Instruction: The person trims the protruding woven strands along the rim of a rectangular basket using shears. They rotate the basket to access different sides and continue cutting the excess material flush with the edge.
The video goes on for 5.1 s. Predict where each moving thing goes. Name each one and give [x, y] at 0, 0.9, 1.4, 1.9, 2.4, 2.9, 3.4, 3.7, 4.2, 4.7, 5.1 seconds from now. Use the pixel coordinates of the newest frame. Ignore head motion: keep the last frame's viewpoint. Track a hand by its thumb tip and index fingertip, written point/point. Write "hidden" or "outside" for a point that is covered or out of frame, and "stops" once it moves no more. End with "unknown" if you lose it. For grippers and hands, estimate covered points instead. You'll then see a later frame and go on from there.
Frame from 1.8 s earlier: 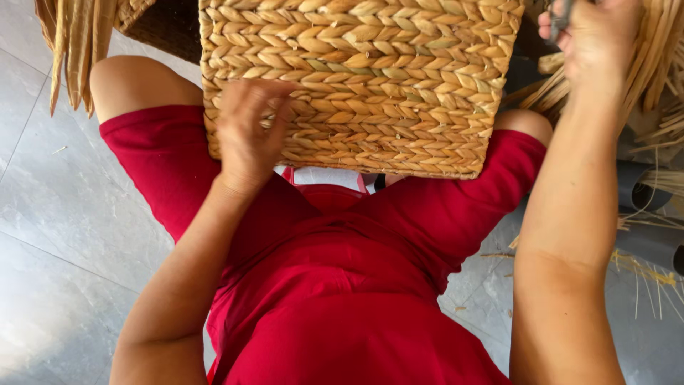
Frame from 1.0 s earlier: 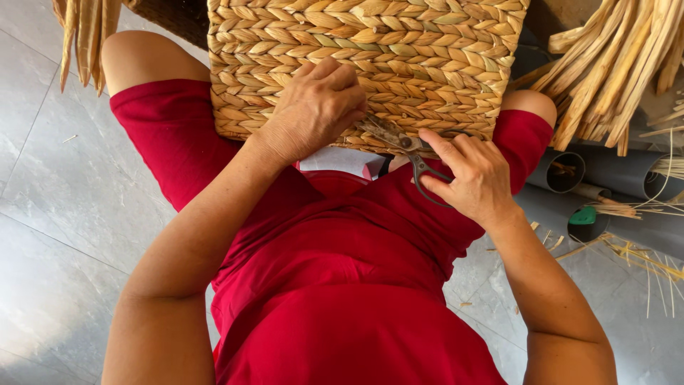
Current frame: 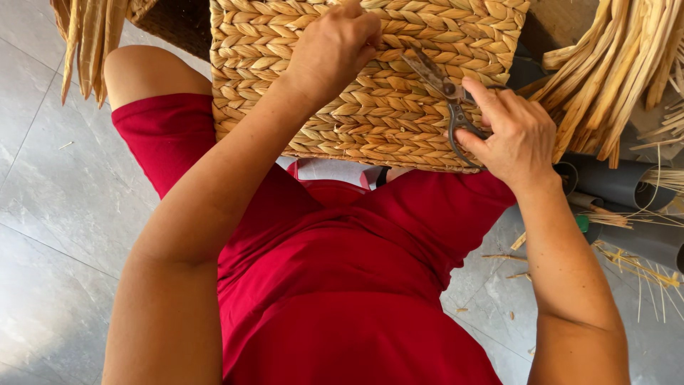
dark metal shears: [451, 92] [448, 79] [424, 109] [388, 114] [363, 111] [382, 117] [428, 90] [420, 80] [421, 69] [421, 53] [422, 70]
right hand: [455, 133]/[467, 81] [449, 116]/[463, 72] [429, 147]/[436, 97] [409, 147]/[395, 103] [384, 144]/[368, 96] [401, 145]/[390, 102] [443, 126]/[436, 78] [435, 118]/[424, 68] [441, 100]/[428, 58] [434, 80]/[420, 44] [436, 96]/[423, 55]

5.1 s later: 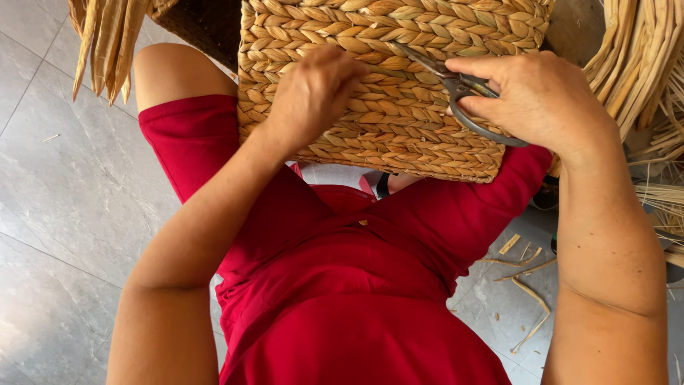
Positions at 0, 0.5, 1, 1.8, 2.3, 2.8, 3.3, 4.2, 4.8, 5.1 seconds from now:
rectangular woven basket: [389, 81] [388, 82] [390, 79] [378, 69] [364, 70] [359, 80] [353, 75] [390, 80] [393, 73] [390, 67]
dark metal shears: [449, 77] [443, 72] [429, 65] [545, 95] [558, 109] [515, 163] [501, 145] [525, 138] stops
left hand: [361, 74]/[361, 70] [375, 27]/[367, 22] [377, 32]/[372, 23] [390, 33]/[389, 8] [390, 107]/[371, 28] [412, 111]/[426, 100] [479, 90]/[474, 83] [410, 192]/[420, 131] [386, 184]/[391, 131] [334, 49]/outside
right hand: [462, 103]/[451, 63] [463, 105]/[453, 67] [439, 101]/[436, 58] [525, 115]/[549, 70] [547, 121]/[569, 89] [493, 193]/[527, 158] [497, 181]/[512, 142] [506, 156]/[536, 130] [510, 155]/[537, 130] [512, 158]/[539, 128]

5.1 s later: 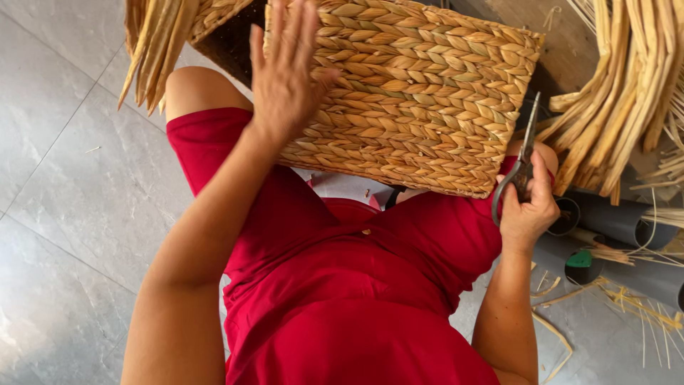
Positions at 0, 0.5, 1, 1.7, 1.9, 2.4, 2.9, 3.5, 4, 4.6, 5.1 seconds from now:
rectangular woven basket: [395, 94] [386, 90] [392, 91] [386, 98] [384, 99] [387, 96] [399, 102] [424, 100] stops
dark metal shears: [523, 164] [550, 129] [559, 8] [576, 15] stops
left hand: [344, 77]/[316, 12] [355, 110]/[331, 49] [372, 172]/[378, 132] [370, 178]/[380, 147] [371, 182]/[382, 147] [265, 17]/outside [245, 43]/[278, 23] [193, 66]/[261, 43] [193, 64]/[260, 45] [198, 63]/[260, 43] [200, 63]/[260, 43]
right hand: [513, 181]/[537, 152] [534, 139]/[569, 110] [564, 19]/outside [478, 24]/[511, 8] [465, 35]/outside [545, 70]/[546, 57] [549, 115]/[517, 96] [602, 167]/[589, 124] [601, 159]/[585, 121] stops

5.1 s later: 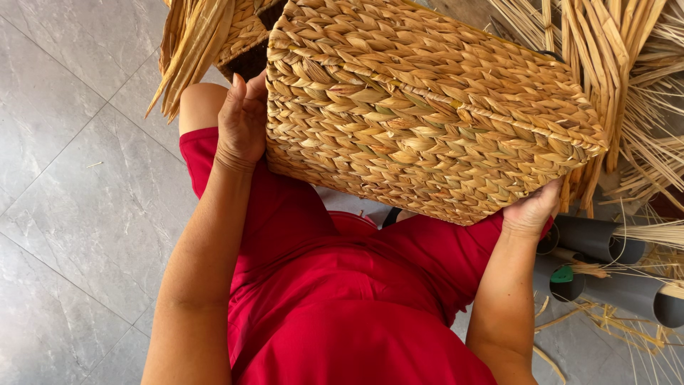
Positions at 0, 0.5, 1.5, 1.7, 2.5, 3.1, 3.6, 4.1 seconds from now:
rectangular woven basket: [419, 109] [411, 106] [410, 105] [411, 104] [397, 93] [394, 104] [385, 111] [394, 110]
dark metal shears: [545, 53] [545, 53] [545, 53] [545, 53] hidden hidden hidden [570, 149]
left hand: [233, 70]/[281, 59] [230, 71]/[276, 58] [238, 70]/[271, 54] [237, 71]/[267, 52] [249, 68]/[281, 57] [266, 88]/[266, 74] [262, 109]/[261, 94] [284, 101]/[283, 78]
right hand: [567, 165]/[555, 137] [564, 167]/[551, 138] [562, 166]/[546, 138] [564, 167]/[547, 138] [528, 151]/[519, 148] [526, 156]/[511, 160] unknown

